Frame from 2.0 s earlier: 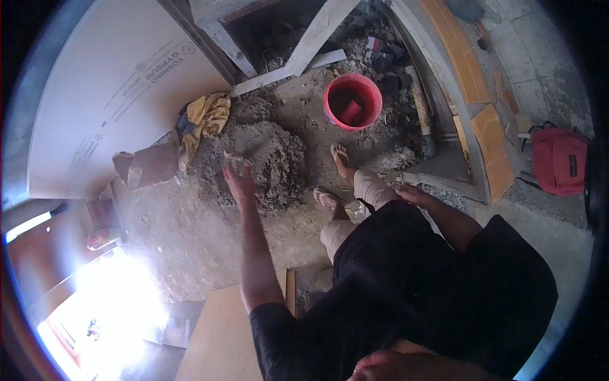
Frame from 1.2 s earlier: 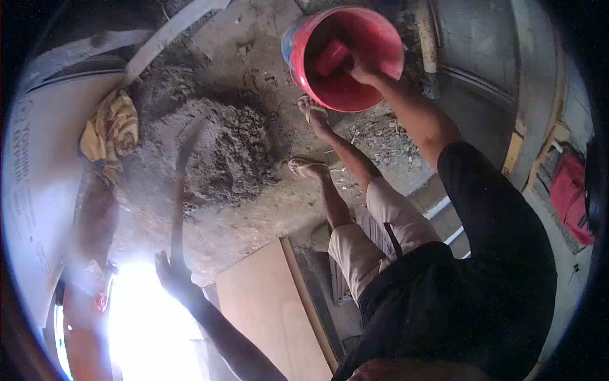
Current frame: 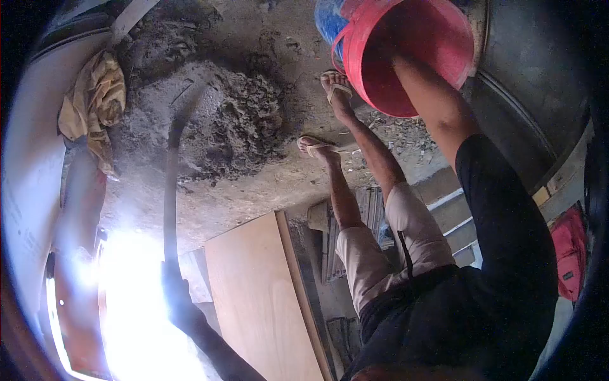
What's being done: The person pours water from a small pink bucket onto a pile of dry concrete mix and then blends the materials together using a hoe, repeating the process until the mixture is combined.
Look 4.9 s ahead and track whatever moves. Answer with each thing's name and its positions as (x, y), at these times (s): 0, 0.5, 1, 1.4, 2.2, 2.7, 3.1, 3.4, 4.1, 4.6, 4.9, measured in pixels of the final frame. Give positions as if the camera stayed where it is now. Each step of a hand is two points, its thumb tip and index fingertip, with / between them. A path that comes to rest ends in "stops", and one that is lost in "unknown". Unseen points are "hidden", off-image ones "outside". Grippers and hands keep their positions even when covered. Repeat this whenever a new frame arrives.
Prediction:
small pink plastic water dipper: hidden hidden (380, 42) (394, 159) (221, 205) (205, 237) (216, 232) (228, 210) (231, 290) (419, 117) (384, 108)
hoe with long wooden handle: (172, 171) (164, 187) (156, 217) (160, 264) (174, 276) (175, 271) (179, 274) (177, 269) (176, 276) (176, 266) (177, 261)
left hand: (167, 283)/(159, 268) (155, 281)/(150, 266) (151, 272)/(132, 263) (163, 280)/(149, 267) (166, 283)/(146, 267) (159, 281)/(141, 260) (161, 283)/(143, 265) (160, 278)/(141, 259) (158, 289)/(142, 268) (160, 283)/(148, 266) (162, 276)/(145, 259)
right hand: (356, 35)/(366, 28) (353, 40)/(363, 34) (378, 42)/(383, 39) (428, 115)/(433, 102) (241, 156)/(245, 142) (219, 186)/(220, 178) (217, 188)/(219, 181) (216, 174)/(220, 170) (269, 198)/(271, 180) (414, 82)/(417, 74) (400, 64)/(409, 51)

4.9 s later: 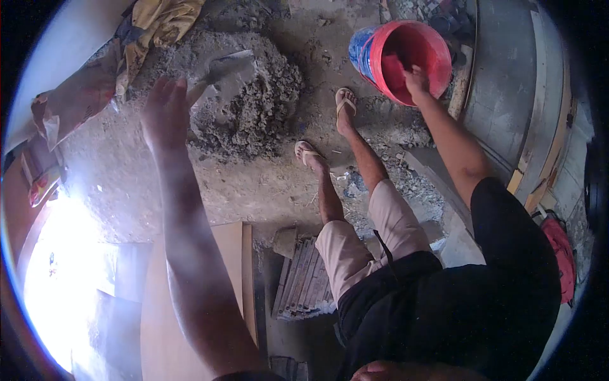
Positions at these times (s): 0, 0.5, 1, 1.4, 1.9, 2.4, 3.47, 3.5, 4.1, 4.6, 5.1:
hoe with long wooden handle: (197, 91) (200, 131) (246, 122) (237, 118) (204, 165) (133, 164) (182, 138) (177, 142) (192, 146) (215, 120) (148, 113)
left hand: (180, 82)/(163, 80) (218, 121)/(197, 115) (268, 154)/(276, 161) (277, 109)/(284, 123) (233, 167)/(231, 164) (147, 150)/(136, 162) (211, 142)/(188, 151) (205, 146)/(183, 155) (218, 137)/(202, 151) (250, 116)/(245, 123) (165, 105)/(161, 111)
right hand: (403, 69)/(409, 65) (242, 128)/(231, 136) (343, 165)/(343, 156) (340, 144)/(337, 132) (286, 227)/(286, 213) (162, 186)/(166, 183) (259, 187)/(263, 184) (251, 190)/(255, 188) (247, 166)/(249, 164) (310, 160)/(309, 155) (180, 138)/(184, 135)

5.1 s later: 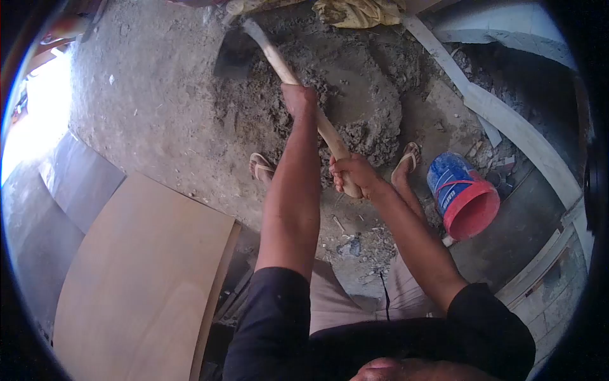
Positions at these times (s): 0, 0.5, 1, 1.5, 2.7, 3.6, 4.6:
hoe with long wooden handle: (292, 86) (348, 136) (319, 113) (331, 96) (350, 101) (346, 131) (346, 135)
left hand: (307, 91)/(292, 90) (363, 157)/(345, 145) (361, 154)/(350, 142) (351, 102)/(350, 106) (376, 120)/(374, 124) (364, 163)/(358, 160) (373, 185)/(367, 181)
right hand: (333, 167)/(334, 164) (372, 234)/(373, 230) (383, 232)/(386, 223) (406, 170)/(406, 164) (406, 194)/(409, 189) (361, 243)/(370, 234) (369, 258)/(378, 249)

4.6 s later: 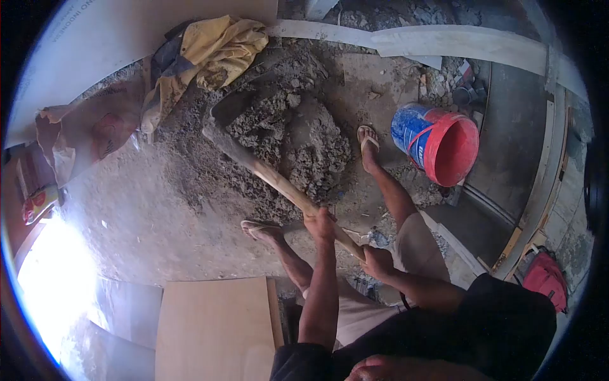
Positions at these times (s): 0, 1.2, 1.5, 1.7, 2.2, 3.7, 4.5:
hoe with long wooden handle: (278, 182) (295, 174) (303, 166) (298, 160) (305, 160) (289, 165) (244, 164)
left hand: (324, 207)/(318, 206) (339, 204)/(333, 204) (336, 188)/(332, 189) (334, 182)/(328, 182) (332, 177)/(326, 178) (316, 183)/(312, 184) (272, 173)/(273, 174)
right hand: (363, 264)/(366, 252) (374, 267)/(378, 256) (369, 253)/(372, 241) (373, 252)/(377, 241) (366, 247)/(370, 234) (350, 252)/(355, 241) (324, 226)/(326, 220)

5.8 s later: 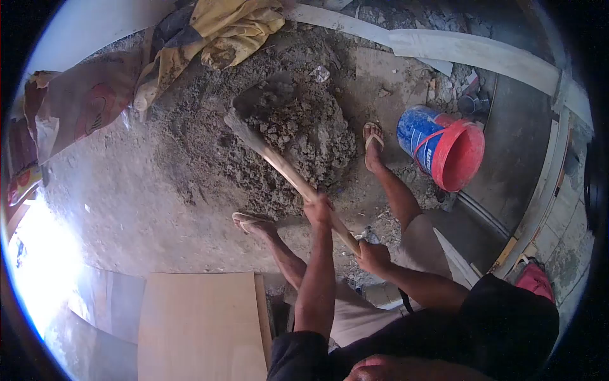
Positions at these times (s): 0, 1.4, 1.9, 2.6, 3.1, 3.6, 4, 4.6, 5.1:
hoe with long wooden handle: (285, 170) (261, 203) (279, 218) (284, 219) (249, 205) (293, 232) (240, 266) (286, 269) (280, 292)
left hand: (323, 193)/(318, 194) (304, 218)/(305, 217) (322, 232)/(323, 230) (324, 226)/(326, 226) (286, 209)/(287, 208) (335, 238)/(334, 238) (268, 258)/(268, 261) (310, 254)/(302, 256) (279, 268)/(280, 266)
right hand: (360, 259)/(363, 248) (362, 267)/(364, 261) (378, 278)/(376, 273) (381, 272)/(379, 269) (349, 263)/(348, 258) (387, 283)/(386, 278) (324, 319)/(326, 304) (341, 318)/(354, 304) (347, 345)/(348, 325)

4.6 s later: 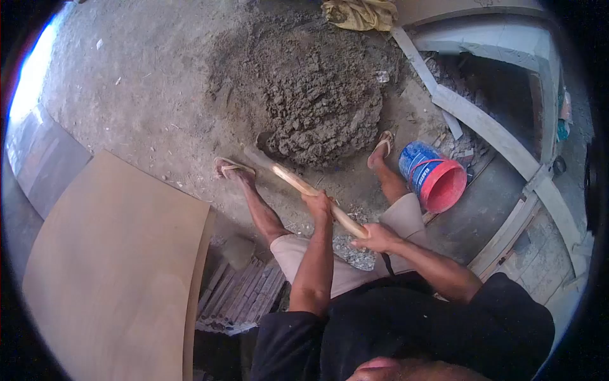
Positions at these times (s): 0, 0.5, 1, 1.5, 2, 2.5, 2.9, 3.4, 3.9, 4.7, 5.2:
hoe with long wooden handle: (300, 185) (314, 185) (356, 160) (349, 139) (281, 172) (311, 195) (320, 195) (360, 171) (363, 163) (379, 131) (353, 182)
left hand: (320, 188)/(308, 189) (310, 172)/(307, 172) (385, 165)/(377, 163) (366, 147)/(361, 148) (283, 165)/(285, 169) (315, 190)/(316, 193) (317, 188)/(320, 191) (376, 175)/(372, 177) (380, 171)/(378, 174) (390, 147)/(382, 149) (365, 195)/(360, 197)
right hand: (351, 244)/(361, 238) (379, 253)/(379, 236) (434, 209)/(432, 204) (420, 211)/(415, 199) (351, 241)/(350, 230) (359, 244)/(371, 235) (380, 246)/(387, 229) (441, 221)/(439, 213) (429, 218)/(428, 212) (428, 228)/(426, 219) (405, 263)/(406, 256)

